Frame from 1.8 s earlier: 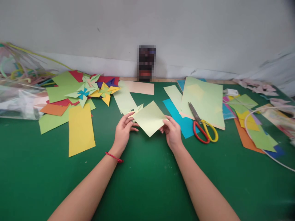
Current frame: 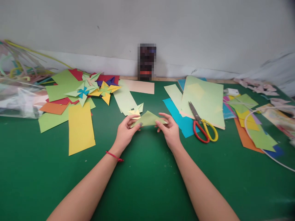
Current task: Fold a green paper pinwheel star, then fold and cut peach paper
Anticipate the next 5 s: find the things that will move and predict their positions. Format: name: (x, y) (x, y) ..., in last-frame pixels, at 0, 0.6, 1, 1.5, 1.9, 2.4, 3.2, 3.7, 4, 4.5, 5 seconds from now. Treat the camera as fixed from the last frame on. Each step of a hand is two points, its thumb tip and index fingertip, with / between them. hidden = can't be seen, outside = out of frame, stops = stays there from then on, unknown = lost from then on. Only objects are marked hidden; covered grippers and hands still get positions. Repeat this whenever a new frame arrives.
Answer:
light green paper square: (149, 120) (150, 124) (151, 126) (152, 127) (149, 130) stops
left hand: (142, 124)/(139, 117) (144, 125)/(144, 126) (145, 129)/(144, 127) (146, 128)/(145, 126) (146, 126)/(146, 126) (144, 124)/(144, 124) stops
right hand: (157, 122)/(159, 114) (159, 124)/(159, 119) (160, 123)/(160, 116) (157, 127)/(158, 125) (155, 128)/(155, 127) (151, 129)/(152, 129) (152, 129)/(152, 129) (152, 129)/(152, 129) (152, 129)/(153, 128) (152, 129)/(152, 128) (154, 128)/(153, 125)

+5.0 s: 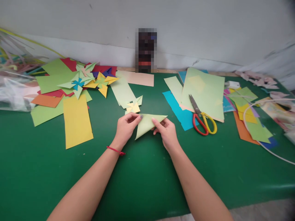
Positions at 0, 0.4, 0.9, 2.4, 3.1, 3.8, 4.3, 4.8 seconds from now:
right hand: (153, 121)/(152, 118) (154, 120)/(153, 118) (154, 121)/(154, 117) (154, 121)/(154, 117) (156, 119)/(157, 120) (159, 117)/(161, 120) (166, 113)/(161, 120) (156, 119)/(154, 119)

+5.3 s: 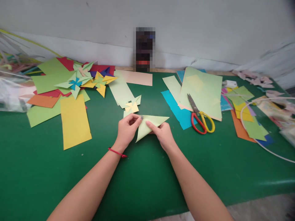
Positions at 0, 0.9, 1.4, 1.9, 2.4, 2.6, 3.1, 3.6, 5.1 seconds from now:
right hand: (148, 123)/(146, 120) (148, 121)/(147, 123) (150, 122)/(148, 119) (154, 119)/(153, 120) (162, 114)/(159, 122) (166, 113)/(158, 120) (152, 119)/(144, 126) (146, 122)/(138, 127) (140, 129)/(139, 128)

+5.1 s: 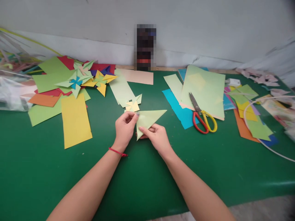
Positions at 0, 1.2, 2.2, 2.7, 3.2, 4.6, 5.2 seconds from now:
light green paper square: (147, 120) (143, 115) (147, 124) (149, 124) (147, 122) (143, 116) (145, 120)
left hand: (139, 114)/(138, 117) (133, 111)/(134, 115) (141, 116)/(140, 119) (143, 117)/(142, 120) (140, 115)/(139, 118) (133, 112)/(133, 116) (138, 114)/(138, 117)
right hand: (140, 128)/(140, 127) (136, 132)/(138, 132) (148, 122)/(149, 122) (166, 113)/(162, 120) (146, 122)/(141, 132) (133, 137)/(132, 134) (148, 123)/(145, 124)

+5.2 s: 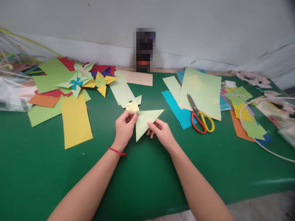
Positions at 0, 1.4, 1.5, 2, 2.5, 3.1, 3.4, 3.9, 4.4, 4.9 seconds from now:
light green paper square: (145, 120) (155, 128) (155, 128) (155, 128) (155, 128) (149, 117) (149, 117) (152, 123) (152, 120) (151, 125)
left hand: (139, 114)/(138, 117) (150, 123)/(147, 126) (150, 123)/(147, 126) (149, 122)/(147, 125) (150, 123)/(148, 126) (142, 115)/(141, 119) (143, 115)/(141, 119) (147, 119)/(145, 122) (147, 120)/(145, 117) (143, 123)/(150, 121)
right hand: (148, 123)/(145, 124) (164, 113)/(163, 117) (164, 113)/(163, 117) (160, 116)/(152, 115) (163, 113)/(163, 122) (160, 118)/(157, 110) (155, 124)/(146, 123) (159, 116)/(155, 113) (158, 116)/(158, 109) (153, 120)/(154, 108)

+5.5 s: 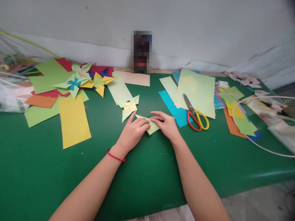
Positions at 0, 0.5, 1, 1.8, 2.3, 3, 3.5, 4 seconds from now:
left hand: (146, 128)/(150, 130) (149, 129)/(149, 130) (148, 125)/(147, 127) (146, 124)/(149, 123) (146, 124)/(150, 120) (145, 126)/(149, 120) (141, 127)/(148, 121) (146, 126)/(146, 120)
right hand: (153, 119)/(151, 113) (156, 121)/(152, 121) (156, 124)/(157, 126) (155, 121)/(156, 124) (154, 122)/(155, 125) (157, 126)/(153, 124) (162, 128)/(156, 123) (164, 119)/(160, 117)

